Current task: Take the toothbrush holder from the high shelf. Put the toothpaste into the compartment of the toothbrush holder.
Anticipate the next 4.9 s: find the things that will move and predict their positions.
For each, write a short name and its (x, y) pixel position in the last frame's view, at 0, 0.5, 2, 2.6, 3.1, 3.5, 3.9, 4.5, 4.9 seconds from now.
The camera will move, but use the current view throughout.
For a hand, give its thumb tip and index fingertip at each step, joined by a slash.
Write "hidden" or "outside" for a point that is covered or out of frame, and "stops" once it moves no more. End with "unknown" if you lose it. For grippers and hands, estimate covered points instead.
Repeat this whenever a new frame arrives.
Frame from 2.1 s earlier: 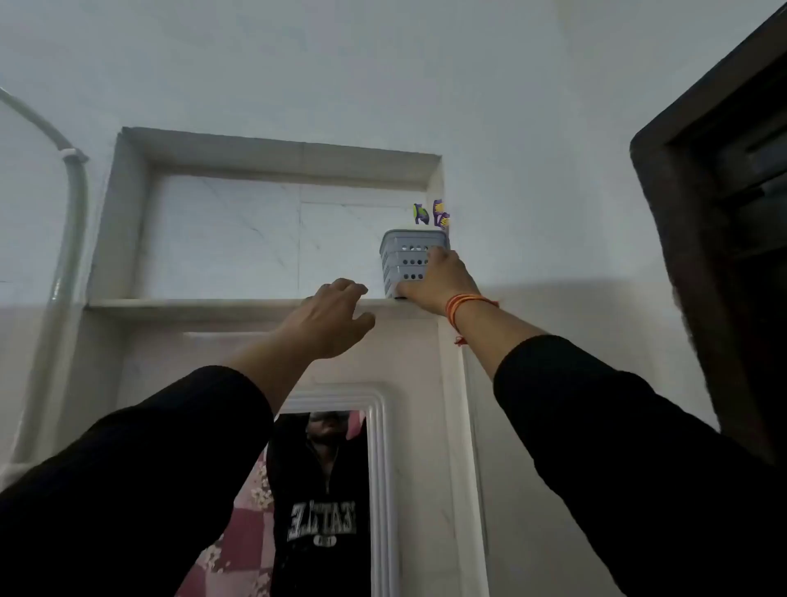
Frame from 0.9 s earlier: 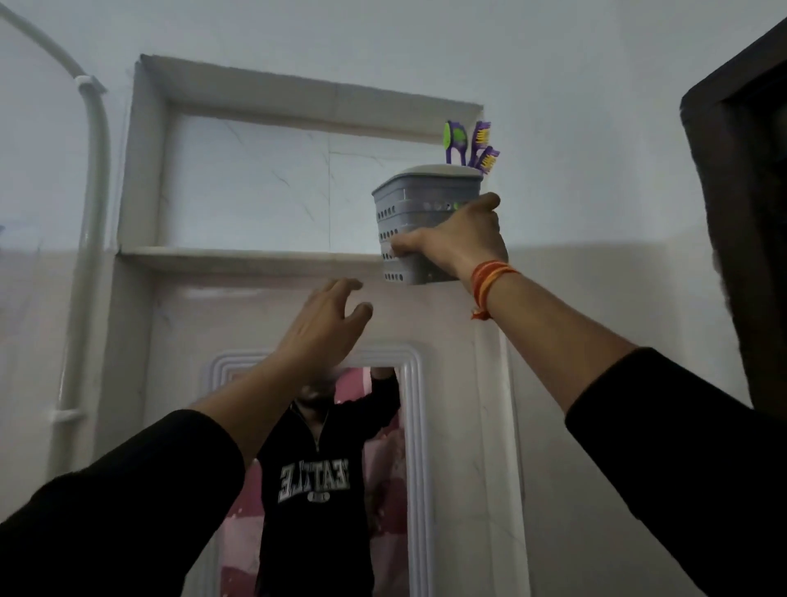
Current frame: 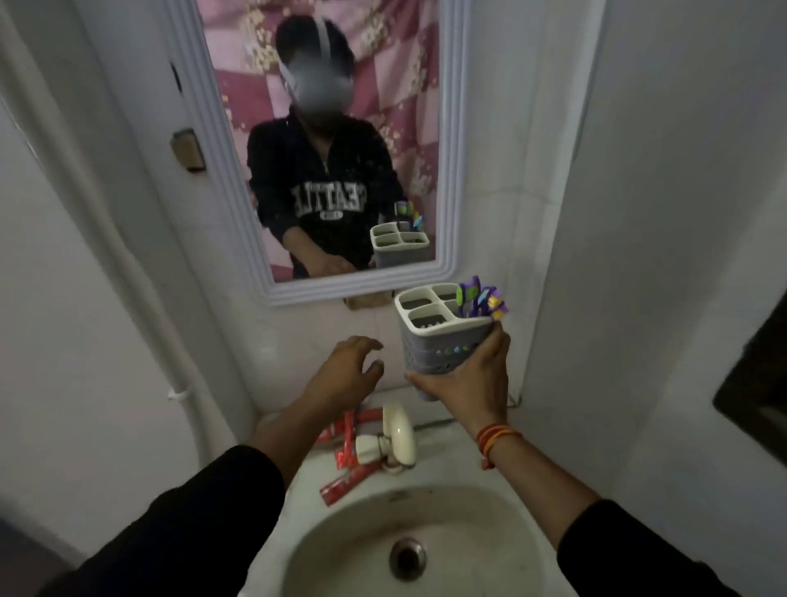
gray toothbrush holder with brushes: (445, 335) (450, 411) (446, 426) stops
small red toothpaste tube: (366, 416) (385, 406) (452, 390) (459, 393) (463, 397) (463, 397) (463, 397) (463, 397) hidden
red and purple toothpaste tube with white cap: hidden (321, 399) hidden hidden hidden (317, 402) (387, 377) (433, 367) (444, 380)
left hand: (381, 362)/(380, 346) (376, 407)/(377, 401) (452, 392)/(449, 372) (453, 375)/(452, 378) (364, 398)/(370, 387) (353, 402)/(354, 398) (392, 384)/(395, 358) (444, 367)/(445, 344) (446, 366)/(452, 355)
right hand: (406, 377)/(485, 319) (421, 461)/(475, 414) (427, 465)/(460, 419) (432, 473)/(462, 419) (435, 475)/(456, 429) (438, 470)/(458, 429) (436, 475)/(458, 434) (438, 476)/(460, 431) (438, 476)/(462, 428)

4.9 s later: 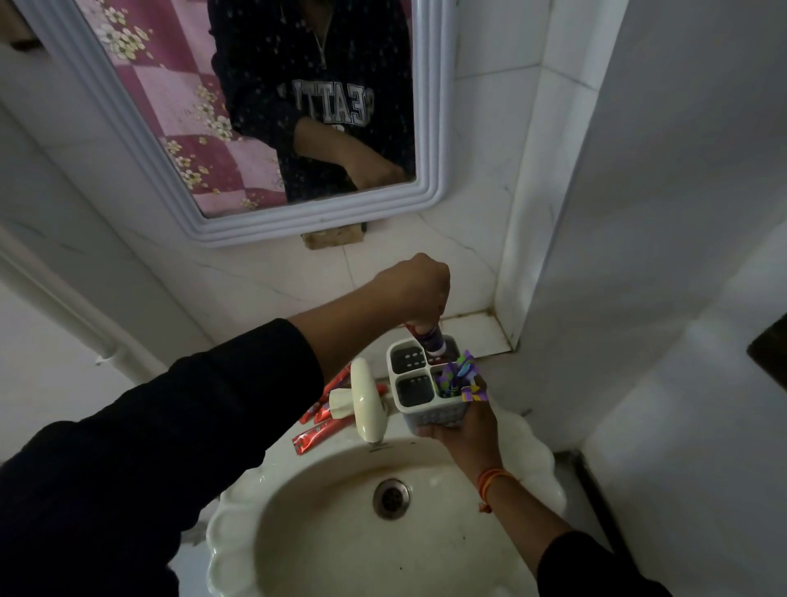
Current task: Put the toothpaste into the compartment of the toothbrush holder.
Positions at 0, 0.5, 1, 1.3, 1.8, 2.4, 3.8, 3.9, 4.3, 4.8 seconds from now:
red and purple toothpaste tube with white cap: (425, 336) (439, 350) stops
slim red toothpaste tube: (326, 394) (326, 394) (326, 394) (326, 394) (346, 350) (398, 357) (408, 370) stops
short red toothpaste tube: (323, 412) (323, 412) (323, 412) (323, 412) (323, 412) (323, 412) (323, 417) (324, 416) (336, 385) (353, 345)
left hand: (426, 323)/(435, 308) (442, 343)/(428, 327) (397, 332)/(395, 329) (336, 360)/(335, 354) (355, 353)/(346, 346) (398, 349)/(397, 335) (316, 410)/(320, 397) (320, 404)/(319, 394) (315, 406)/(317, 399) (342, 331)/(346, 328)
right hand: (417, 438)/(447, 384) (418, 436)/(448, 375) (417, 438)/(446, 387) (417, 439)/(442, 393) (419, 436)/(444, 399) (416, 439)/(444, 394) (419, 437)/(444, 403) (420, 437)/(446, 405) (419, 439)/(447, 403) (426, 442)/(451, 399)

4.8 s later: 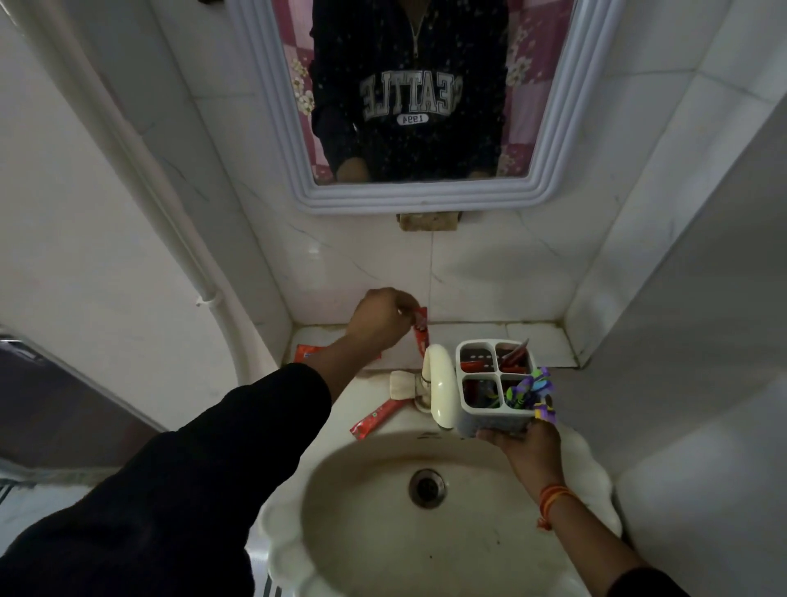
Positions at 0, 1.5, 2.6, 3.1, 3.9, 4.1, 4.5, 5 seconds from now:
short red toothpaste tube: (421, 331) (484, 359) stops
narrow red toothpaste tube: (378, 417) (377, 419) (453, 292) (482, 396) stops
wide red Closeup toothpaste tube: (312, 353) (312, 353) (312, 353) (312, 353) (337, 357) (336, 358) (376, 334) (479, 306)
left hand: (417, 316)/(420, 314) (382, 421)/(361, 408) (450, 275)/(448, 263) (480, 378)/(474, 368) (347, 365)/(352, 349) (337, 364)/(346, 346) (356, 332)/(361, 326) (473, 283)/(479, 267)

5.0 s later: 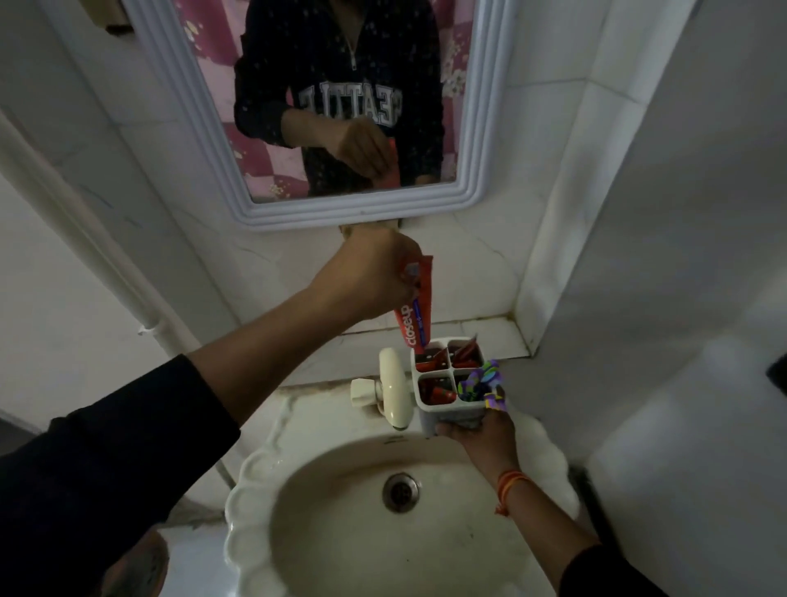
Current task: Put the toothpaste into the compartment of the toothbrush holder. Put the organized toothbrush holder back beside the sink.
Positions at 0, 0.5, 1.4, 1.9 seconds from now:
gray toothbrush holder with brushes: (451, 384) (450, 390) (454, 377) (485, 319)
wide red Closeup toothpaste tube: (414, 305) (446, 364) (437, 387) (437, 387)
left hand: (410, 285)/(415, 269) (442, 342)/(452, 335) (448, 330)/(429, 349) (475, 272)/(463, 290)
right hand: (435, 434)/(466, 391) (437, 434)/(467, 389) (450, 423)/(471, 383) (490, 356)/(505, 322)

